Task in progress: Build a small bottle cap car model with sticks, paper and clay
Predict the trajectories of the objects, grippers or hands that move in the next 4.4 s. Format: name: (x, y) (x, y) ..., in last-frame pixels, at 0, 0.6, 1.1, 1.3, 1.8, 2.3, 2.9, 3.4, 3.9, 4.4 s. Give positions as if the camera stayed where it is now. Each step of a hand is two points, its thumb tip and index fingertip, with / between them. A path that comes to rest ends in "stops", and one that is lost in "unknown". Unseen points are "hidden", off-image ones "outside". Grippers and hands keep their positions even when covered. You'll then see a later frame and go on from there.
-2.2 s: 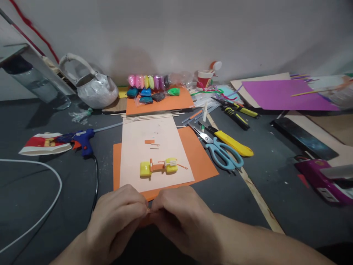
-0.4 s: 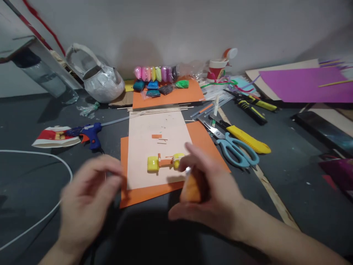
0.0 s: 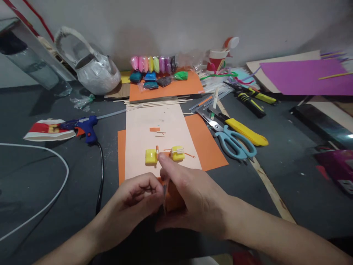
plastic bag of orange clay: (173, 197) (172, 200) (171, 198) (171, 191) (174, 188) (174, 196) (173, 197) (173, 198) (169, 195) (165, 216)
left hand: (165, 190)/(158, 204) (162, 188)/(160, 201) (161, 185)/(157, 195) (157, 182)/(152, 193) (159, 187)/(157, 195) (156, 189)/(157, 198) (153, 189)/(158, 194) (155, 191)/(160, 193) (161, 193)/(155, 203) (164, 197)/(164, 207)
right hand: (156, 228)/(147, 157) (154, 231)/(153, 150) (154, 240)/(151, 149) (156, 216)/(153, 174) (161, 210)/(158, 171) (161, 229)/(153, 170) (159, 226)/(148, 174) (160, 226)/(148, 177) (157, 215)/(152, 173) (167, 196)/(169, 206)

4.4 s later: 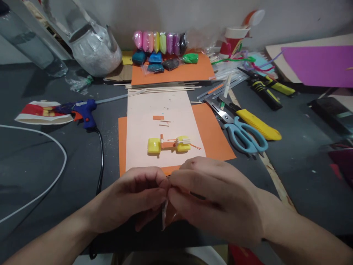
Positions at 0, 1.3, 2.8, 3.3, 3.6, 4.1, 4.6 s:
plastic bag of orange clay: (171, 210) (163, 209) (163, 213) (164, 213) (166, 209) (160, 202) (161, 190)
left hand: (170, 189)/(169, 200) (175, 190)/(168, 208) (172, 177)/(165, 201) (175, 178)/(166, 204) (174, 174)/(167, 198) (166, 171)/(157, 189) (159, 176)/(148, 195)
right hand: (174, 189)/(175, 199) (170, 199)/(174, 206) (170, 200)/(166, 196) (170, 197)/(174, 210) (173, 189)/(171, 197) (173, 193)/(173, 205) (170, 194)/(180, 212)

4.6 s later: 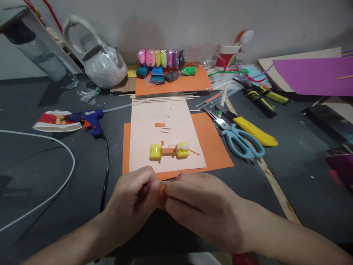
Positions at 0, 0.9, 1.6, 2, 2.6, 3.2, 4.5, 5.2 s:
plastic bag of orange clay: (162, 192) (157, 196) (160, 189) (160, 184) (158, 179) (156, 179) (156, 178) (161, 181)
left hand: (160, 180)/(150, 197) (173, 204)/(164, 192) (174, 205)/(172, 174) (170, 195)/(171, 179) (167, 185)/(166, 174) (166, 183)/(161, 172) (154, 188)/(162, 192) (152, 185)/(160, 195)
right hand: (170, 195)/(180, 213) (170, 200)/(170, 206) (178, 183)/(170, 185) (179, 193)/(175, 183) (176, 189)/(176, 193) (176, 186)/(174, 191) (176, 185)/(175, 195) (174, 191)/(170, 206)

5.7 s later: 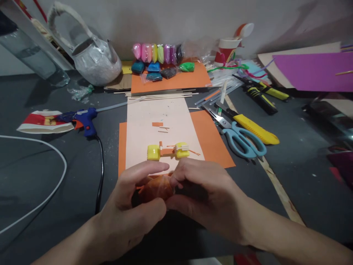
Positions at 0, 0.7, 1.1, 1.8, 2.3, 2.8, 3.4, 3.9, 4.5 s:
plastic bag of orange clay: (157, 189) (166, 205) (165, 196) (169, 191) (162, 185) (159, 180) (161, 185) (160, 184) (160, 181)
left hand: (153, 199)/(170, 190) (159, 202)/(168, 210) (179, 226)/(168, 176) (165, 200)/(176, 177) (163, 188)/(170, 172) (158, 183)/(168, 170) (159, 191)/(161, 170) (163, 186)/(163, 171) (159, 181)/(161, 171)
right hand: (164, 198)/(178, 195) (170, 181)/(168, 182) (178, 171)/(174, 180) (184, 170)/(185, 174) (180, 185)/(168, 175) (171, 189)/(164, 177) (177, 190)/(169, 178) (172, 192)/(163, 175) (177, 187)/(173, 169)

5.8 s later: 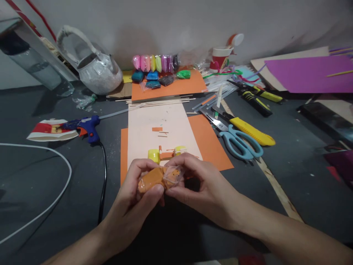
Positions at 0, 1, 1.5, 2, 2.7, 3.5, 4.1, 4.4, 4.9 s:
plastic bag of orange clay: (156, 180) (150, 183) (151, 180) (146, 180) (149, 182) (131, 171) (145, 178) (144, 177) (148, 182)
lump of orange clay: hidden hidden hidden hidden (172, 178) (185, 160) (201, 188) (193, 197) (193, 188)
left hand: (160, 181)/(158, 172) (159, 174)/(153, 176) (166, 184)/(153, 172) (159, 177)/(150, 177) (161, 181)/(158, 177) (145, 168)/(141, 165) (147, 167)/(151, 168) (159, 176)/(157, 167) (156, 167)/(158, 170)
right hand: (166, 189)/(164, 174) (171, 191)/(173, 173) (170, 185)/(172, 167) (168, 187)/(167, 167) (171, 174)/(168, 170) (186, 161)/(186, 153) (178, 191)/(171, 181) (175, 207)/(156, 193) (172, 186)/(168, 184)

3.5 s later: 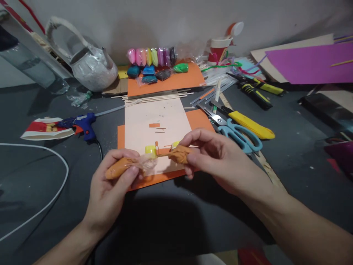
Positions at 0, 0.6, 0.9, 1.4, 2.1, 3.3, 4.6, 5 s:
plastic bag of orange clay: (126, 167) (139, 174) (138, 172) (142, 178) (163, 201) (201, 240) hidden (161, 74)
lump of orange clay: (181, 155) (197, 183) (189, 192) (188, 182) (208, 176) (241, 190) hidden hidden
left hand: (140, 164)/(135, 160) (141, 162)/(146, 164) (153, 171)/(153, 163) (150, 162)/(154, 166) (162, 171)/(162, 179) (183, 186)/(173, 199) (226, 175)/(209, 192) (149, 50)/(144, 70)
right hand: (181, 156)/(182, 147) (173, 186)/(165, 176) (171, 201)/(151, 188) (167, 181)/(163, 180) (184, 172)/(179, 168) (208, 186)/(214, 198) (223, 176)/(241, 193) (279, 109)/(301, 132)

